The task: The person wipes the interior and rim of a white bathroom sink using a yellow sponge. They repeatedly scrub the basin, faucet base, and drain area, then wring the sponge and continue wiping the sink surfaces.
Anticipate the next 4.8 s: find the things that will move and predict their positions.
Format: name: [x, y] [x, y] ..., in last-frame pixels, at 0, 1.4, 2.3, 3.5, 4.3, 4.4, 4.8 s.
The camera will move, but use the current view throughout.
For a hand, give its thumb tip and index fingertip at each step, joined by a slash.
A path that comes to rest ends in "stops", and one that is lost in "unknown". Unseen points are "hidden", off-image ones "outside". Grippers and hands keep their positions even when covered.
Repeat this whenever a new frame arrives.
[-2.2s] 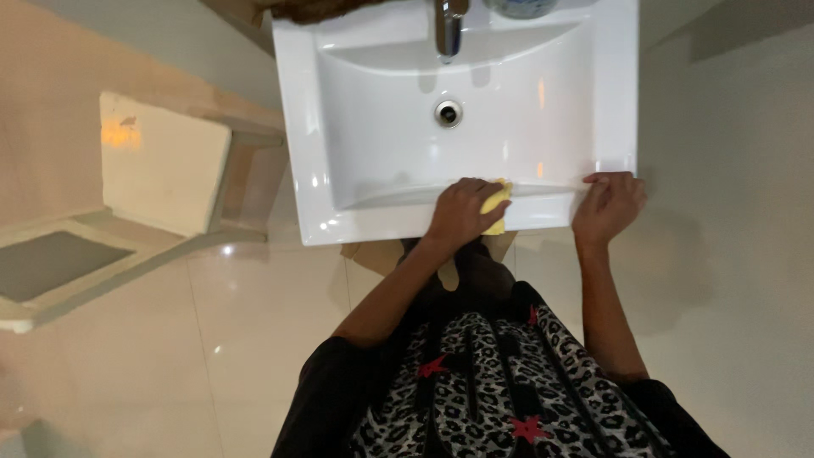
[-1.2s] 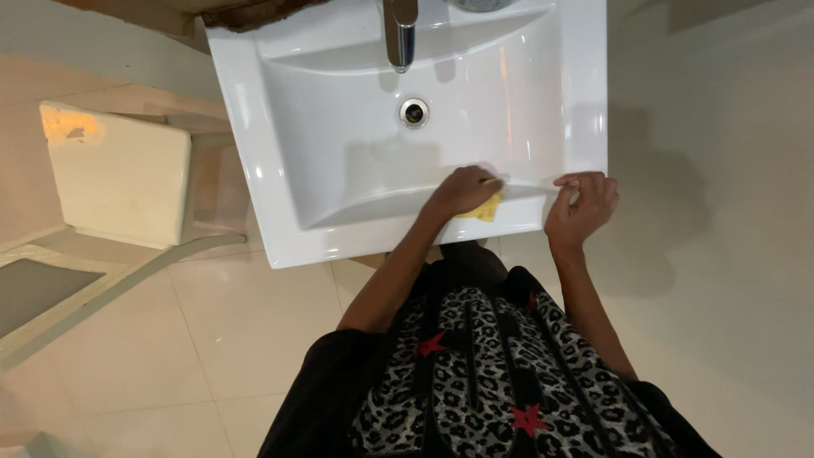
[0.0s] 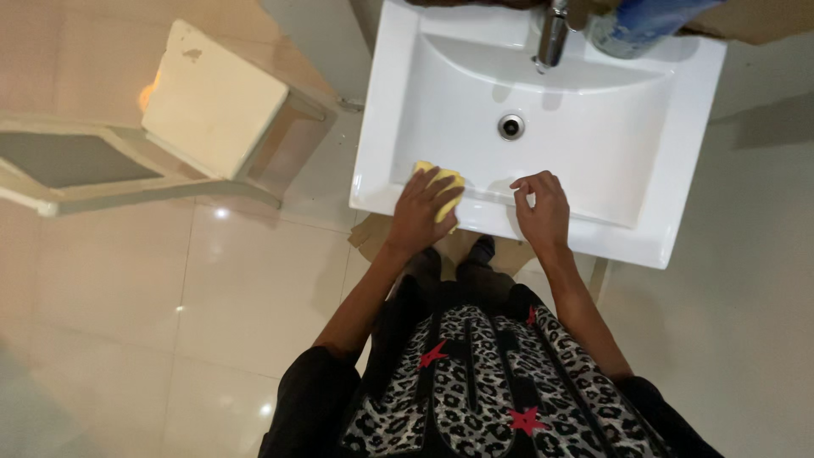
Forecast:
yellow sponge cloth: [440, 190] [387, 98] [383, 72] [396, 52] [503, 50] [485, 47] [502, 39]
left hand: [453, 210]/[460, 188] [404, 112]/[381, 65] [404, 94]/[376, 50] [404, 78]/[374, 19] [478, 64]/[506, 20] [456, 63]/[482, 16] [496, 75]/[511, 21]
right hand: [522, 187]/[516, 190] [505, 189]/[501, 194] stops

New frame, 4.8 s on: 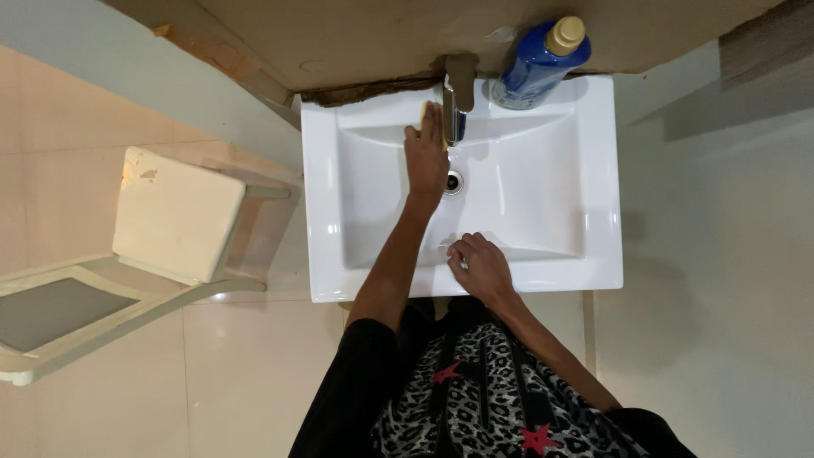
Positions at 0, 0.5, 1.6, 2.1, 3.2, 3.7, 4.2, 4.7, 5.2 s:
yellow sponge cloth: [430, 122] [449, 133] [618, 116] [625, 156] [623, 198] [617, 257] [592, 289] [501, 290] [447, 275]
left hand: [433, 151]/[433, 108] [439, 162]/[442, 121] [617, 143]/[621, 91] [610, 184]/[638, 136] [612, 219]/[637, 202] [628, 280]/[630, 254] [579, 316]/[610, 300] [503, 313]/[517, 281] [462, 280]/[446, 268]
right hand: [455, 257]/[455, 258] [472, 258]/[466, 257] [579, 256]/[575, 256] [583, 256]/[578, 256] [577, 268]/[571, 267] [632, 287]/[614, 271] [635, 279]/[616, 269] [601, 243]/[584, 245] [576, 255]/[564, 261]

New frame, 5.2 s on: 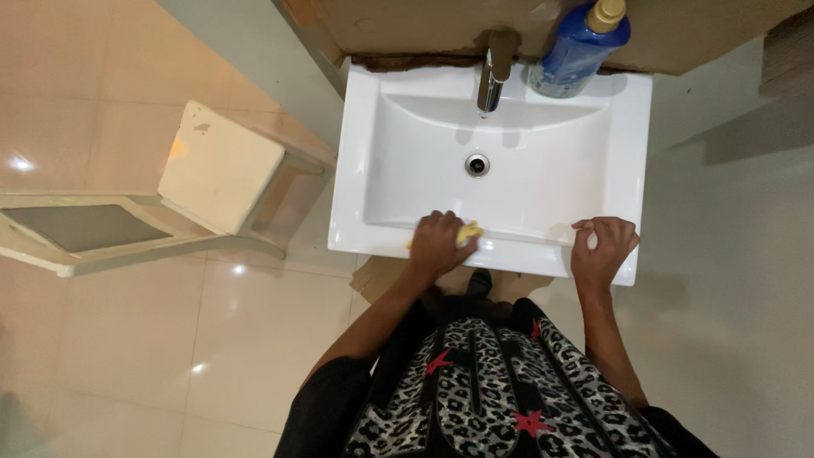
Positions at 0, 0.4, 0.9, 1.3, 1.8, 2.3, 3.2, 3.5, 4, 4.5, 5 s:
yellow sponge cloth: [459, 235] [512, 239] [373, 215] [349, 203] [341, 129] [328, 87] [364, 141] [374, 125] [474, 141] [553, 143] [487, 140]
left hand: [473, 240]/[459, 230] [525, 250]/[530, 235] [387, 228]/[385, 215] [361, 210]/[358, 194] [345, 128]/[339, 114] [332, 83]/[325, 72] [368, 158]/[360, 119] [373, 128]/[376, 105] [473, 155]/[470, 122] [559, 161]/[557, 127] [483, 158]/[477, 125]
right hand: [588, 225]/[575, 230] [588, 225]/[576, 230] [578, 225]/[566, 232] [538, 230]/[528, 238] [540, 231]/[528, 236] [541, 232]/[529, 237] [542, 228]/[532, 234] [543, 229]/[533, 235] [550, 228]/[541, 233] stops

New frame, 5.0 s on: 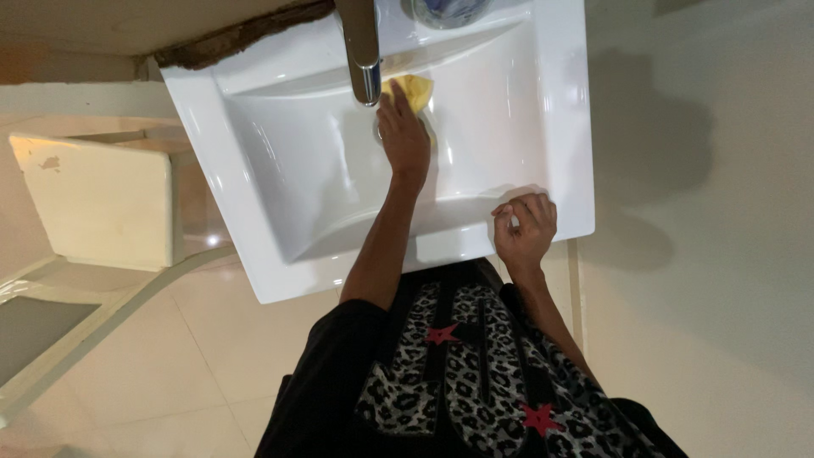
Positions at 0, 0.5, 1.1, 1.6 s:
yellow sponge cloth: [408, 95] [492, 58] [418, 100] [487, 62]
left hand: [412, 117]/[390, 82] [508, 84]/[483, 48] [415, 119]/[410, 79] [502, 86]/[475, 46]

